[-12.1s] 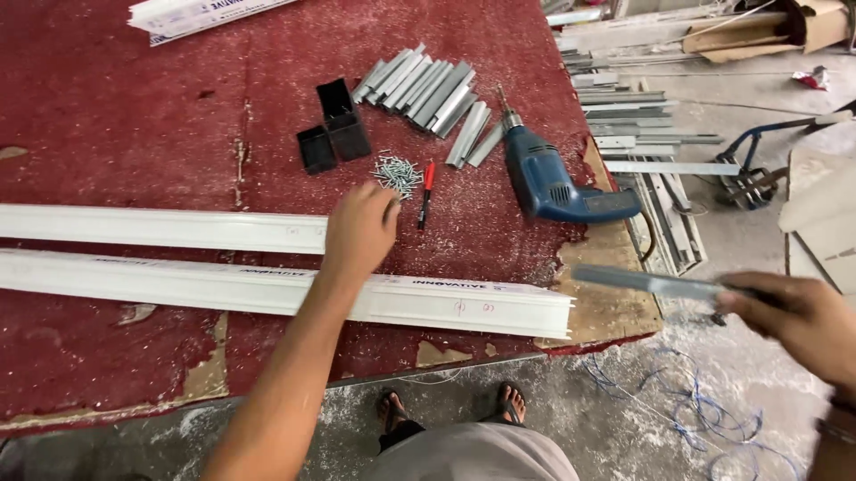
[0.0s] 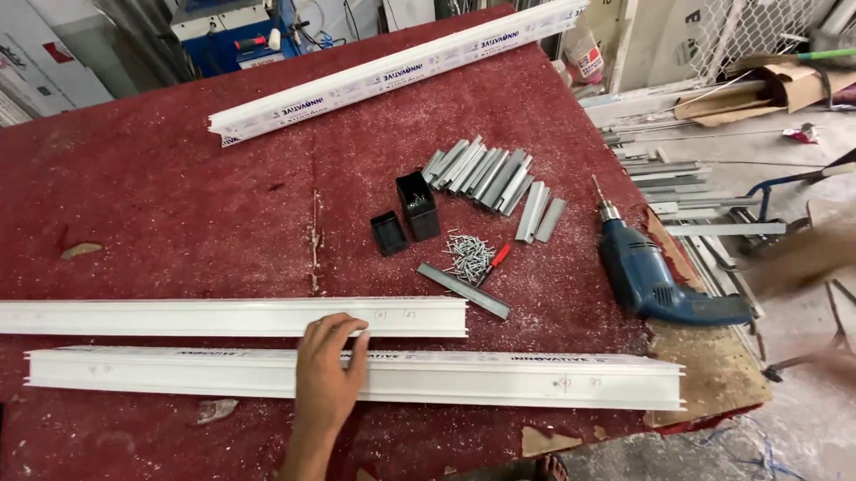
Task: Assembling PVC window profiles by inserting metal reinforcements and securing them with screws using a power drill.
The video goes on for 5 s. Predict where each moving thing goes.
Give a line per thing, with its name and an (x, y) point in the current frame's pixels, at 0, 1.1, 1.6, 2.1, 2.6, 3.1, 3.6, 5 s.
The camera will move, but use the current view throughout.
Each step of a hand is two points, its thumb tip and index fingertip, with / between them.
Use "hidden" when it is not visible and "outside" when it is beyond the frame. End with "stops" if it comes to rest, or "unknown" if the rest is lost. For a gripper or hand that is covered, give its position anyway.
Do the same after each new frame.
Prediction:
long grey metal channel: (463, 290) (463, 290) (465, 297) (465, 285) (434, 276) stops
white PVC window profile: (230, 317) (235, 318) (285, 332) (285, 332) (315, 328) (330, 320) (346, 319) (393, 323)
red and black marker pen: (491, 267) (515, 265) (536, 246) (545, 264) (570, 248) (617, 342) (575, 364) (691, 386)
red marker cap: (502, 254) (518, 245) (518, 241) (530, 259) (561, 234) (544, 225) (544, 225) hidden
left hand: (370, 340)/(362, 326) (422, 347)/(398, 299) (474, 322)/(455, 305) (453, 297)/(443, 285) (444, 343)/(425, 311) (506, 335)/(464, 322) (514, 332)/(471, 320) (562, 223)/(556, 222)

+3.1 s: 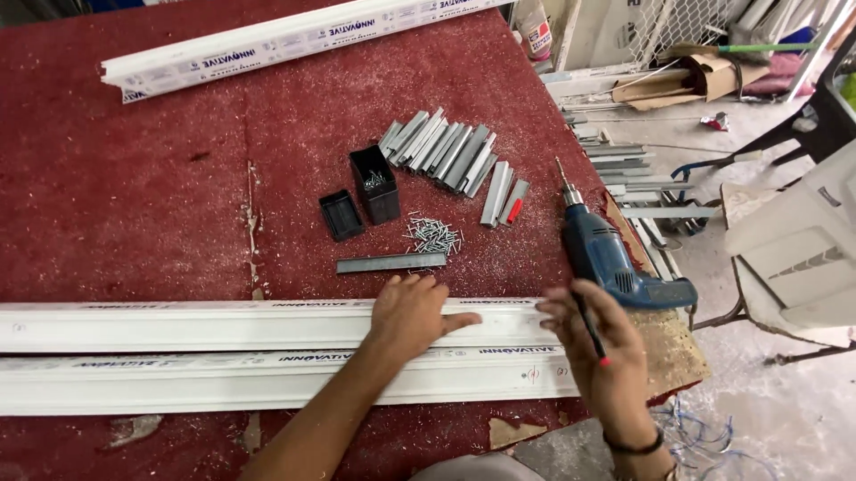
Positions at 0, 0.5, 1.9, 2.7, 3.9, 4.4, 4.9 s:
white PVC window profile: (284, 326) (302, 323) (358, 323) (358, 323) (293, 322) (289, 325) (346, 326)
red and black marker pen: (588, 325) (545, 348) (645, 357) (558, 322) (509, 245) (508, 256) (508, 256)
red marker cap: (515, 210) (515, 210) hidden (491, 267) (519, 227) (517, 236) (517, 236)
short silver metal reinforcement: hidden hidden hidden hidden hidden (486, 177) (700, 227)
left hand: (476, 323)/(430, 312) (484, 320)/(437, 309) (522, 204)/(516, 203) (483, 260)/(490, 264) (480, 323)/(460, 299) (476, 320)/(445, 299) (501, 311)/(485, 285)
right hand: (585, 314)/(570, 288) (521, 338)/(522, 329) (656, 344)/(647, 326) (569, 326)/(568, 303) (497, 237)/(510, 210) (494, 214)/(497, 149) (763, 237)/(756, 219)

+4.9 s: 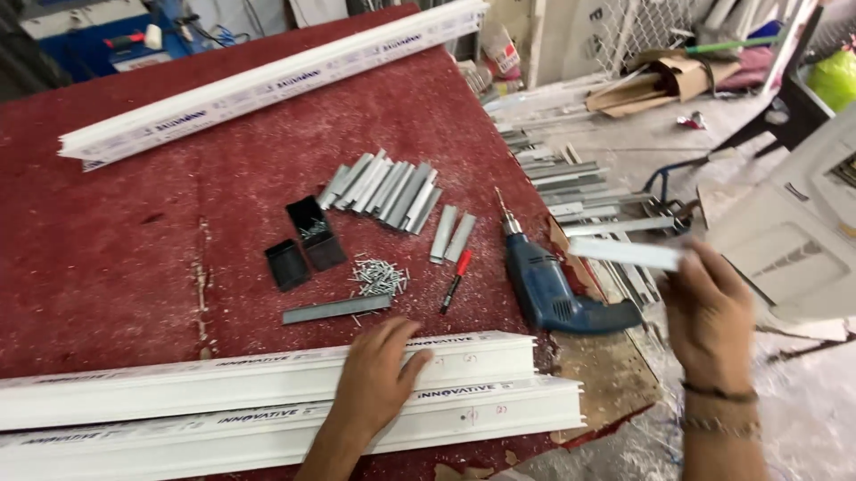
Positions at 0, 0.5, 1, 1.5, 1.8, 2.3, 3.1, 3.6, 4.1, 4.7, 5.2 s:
long grey metal channel: (336, 309) (336, 309) (336, 309) (336, 309) (336, 309) (351, 313) (524, 367) (508, 367) (507, 364) (505, 364) (605, 360)
white PVC window profile: (267, 381) (295, 387) (295, 387) (276, 388) (278, 386) (259, 396) (259, 396) (247, 395) (263, 391) (315, 379) (316, 382)
blue power drill: (548, 290) (564, 285) (542, 269) stops
short silver metal reinforcement: (626, 253) (671, 368) (591, 365) (541, 362) hidden hidden hidden hidden hidden hidden hidden
left hand: (431, 352)/(418, 325) (587, 338)/(582, 290) (521, 324)/(508, 299) (358, 383)/(336, 357) (362, 370)/(343, 346) (351, 330)/(347, 306) (489, 371)/(498, 356) (450, 385)/(421, 342) (461, 382)/(430, 343) stops
right hand: (683, 261)/(678, 242) (748, 387)/(737, 371) (649, 363)/(635, 349) (554, 362)/(545, 352) (549, 361)/(533, 351) (556, 352)/(537, 331) (544, 375)/(536, 362) (547, 366)/(541, 359) (544, 364)/(542, 361) (546, 365)/(543, 368) (644, 367)/(636, 366)

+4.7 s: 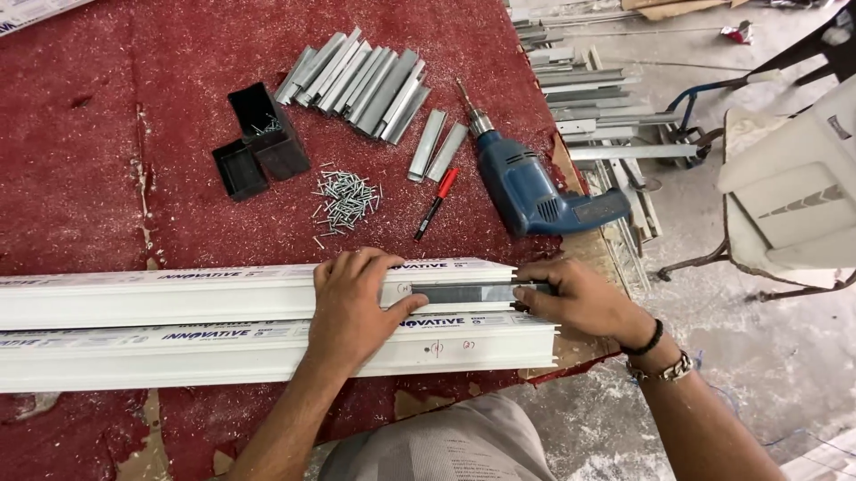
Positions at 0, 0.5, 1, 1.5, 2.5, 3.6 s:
long grey metal channel: (477, 293) (584, 297) (578, 292) (541, 286) (536, 288) (627, 287)
white PVC window profile: (261, 294) (264, 296) (265, 297) (262, 296) (254, 293) (228, 291)
left hand: (428, 308)/(399, 263) (426, 303)/(401, 265) (427, 302)/(401, 264) (393, 293)/(374, 261) (338, 292)/(308, 261) (338, 290)/(308, 258)
right hand: (521, 298)/(518, 299) (623, 306)/(615, 305) (612, 299)/(600, 295) (562, 299)/(545, 285) (530, 299)/(524, 289) (670, 305)/(661, 294)

